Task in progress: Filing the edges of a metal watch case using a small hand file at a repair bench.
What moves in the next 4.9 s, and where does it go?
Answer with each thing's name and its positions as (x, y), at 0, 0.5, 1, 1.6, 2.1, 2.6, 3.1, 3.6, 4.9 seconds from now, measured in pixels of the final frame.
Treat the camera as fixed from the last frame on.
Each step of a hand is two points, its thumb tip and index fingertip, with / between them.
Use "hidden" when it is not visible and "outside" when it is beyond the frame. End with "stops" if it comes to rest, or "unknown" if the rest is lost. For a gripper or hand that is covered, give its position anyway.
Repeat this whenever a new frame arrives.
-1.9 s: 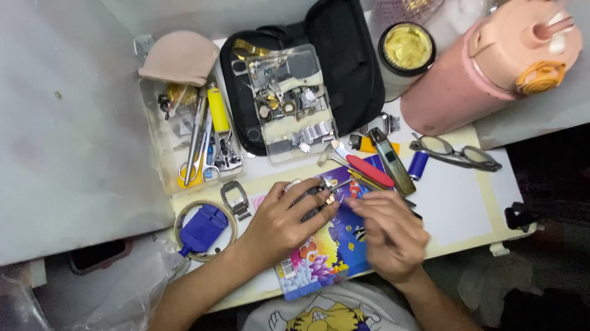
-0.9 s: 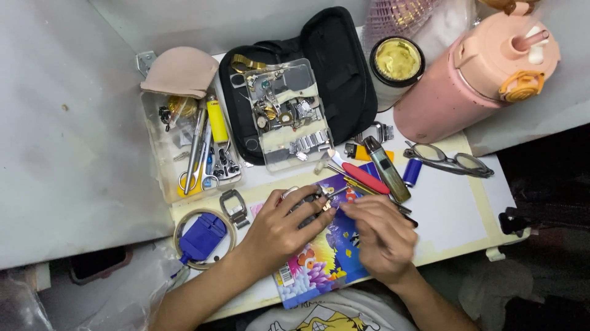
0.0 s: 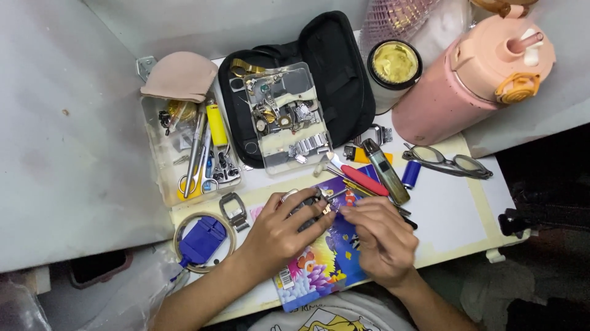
small metal hand file: (336, 209) (334, 206) (337, 208) (337, 208) (333, 204) (336, 206) (334, 200) (336, 202) (328, 194)
right hand: (357, 228)/(347, 215) (349, 227)/(341, 217) (358, 227)/(347, 215) (359, 229)/(349, 216) (350, 224)/(341, 212) (360, 226)/(349, 213) (356, 216)/(347, 208) (358, 221)/(350, 211) (347, 222)/(342, 202)

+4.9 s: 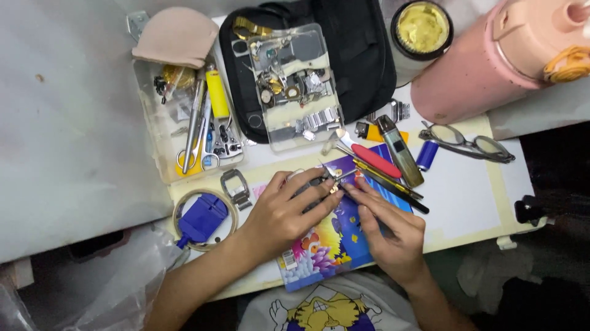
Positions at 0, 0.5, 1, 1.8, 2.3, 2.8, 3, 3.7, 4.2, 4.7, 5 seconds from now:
small metal hand file: (338, 181) (338, 180) (337, 174) (337, 178) (336, 182) (339, 184) (341, 185) (343, 188) (345, 194) stops
right hand: (358, 212)/(354, 190) (357, 206)/(354, 183) (350, 197)/(347, 182) (355, 203)/(349, 181) (349, 207)/(341, 181) (346, 204)/(342, 188) (349, 201)/(341, 182) (348, 209)/(345, 196) (349, 208)/(345, 200) stops

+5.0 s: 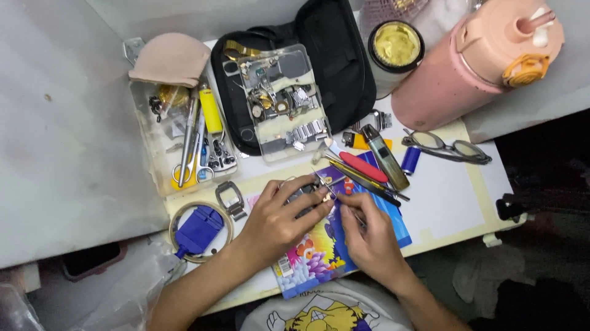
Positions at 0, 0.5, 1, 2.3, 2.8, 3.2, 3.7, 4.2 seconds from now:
right hand: (341, 214)/(338, 205) (339, 209)/(334, 198) (345, 216)/(342, 207) (345, 219)/(340, 209) (349, 223)/(344, 213) (348, 220)/(342, 211) (342, 213)/(337, 204) (346, 215)/(339, 205)

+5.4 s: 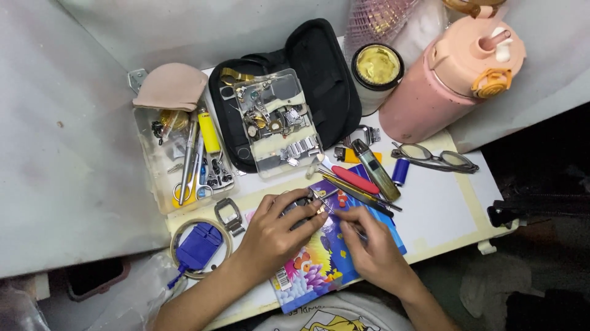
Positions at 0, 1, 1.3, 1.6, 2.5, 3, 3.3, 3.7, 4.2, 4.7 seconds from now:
right hand: (341, 228)/(336, 220) (333, 218)/(327, 209) (341, 227)/(336, 220) (345, 235)/(341, 228) (339, 223)/(334, 216) (335, 220)/(329, 212) (334, 220)/(328, 212) (333, 220)/(326, 212) (338, 225)/(332, 219) (343, 232)/(339, 225)

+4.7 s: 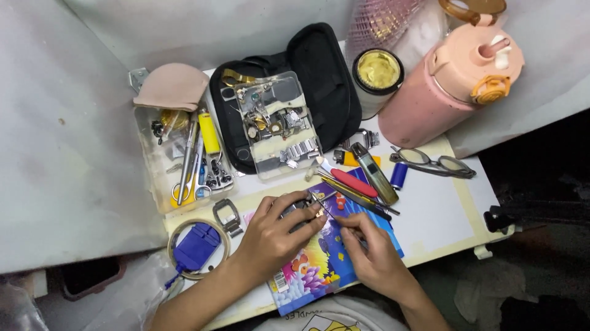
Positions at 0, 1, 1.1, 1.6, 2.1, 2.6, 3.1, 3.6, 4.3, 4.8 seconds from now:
small metal hand file: (333, 218) (328, 212) (333, 219) (333, 217) (324, 207) (328, 211) (339, 223) (335, 216) (340, 230) (331, 213)
right hand: (342, 235)/(337, 227) (334, 223)/(327, 215) (343, 235)/(336, 226) (341, 233)/(336, 225) (332, 221)/(327, 213) (337, 226)/(332, 219) (347, 239)/(342, 231) (343, 233)/(337, 225) (351, 244)/(342, 233) (340, 230)/(334, 223)

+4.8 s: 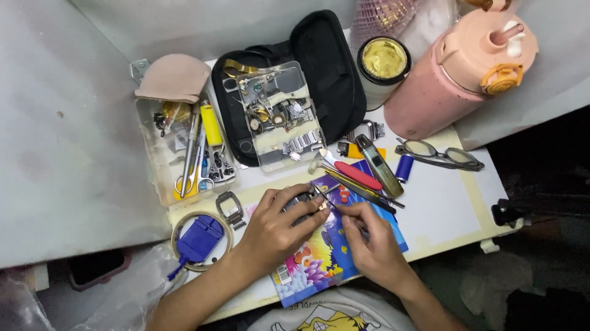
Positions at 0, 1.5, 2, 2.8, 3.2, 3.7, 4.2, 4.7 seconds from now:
right hand: (343, 223)/(337, 216) (338, 212)/(332, 210) (349, 226)/(343, 217) (346, 228)/(342, 222) (338, 216)/(334, 209) (344, 228)/(342, 217) (337, 213)/(333, 202) (341, 221)/(337, 208)

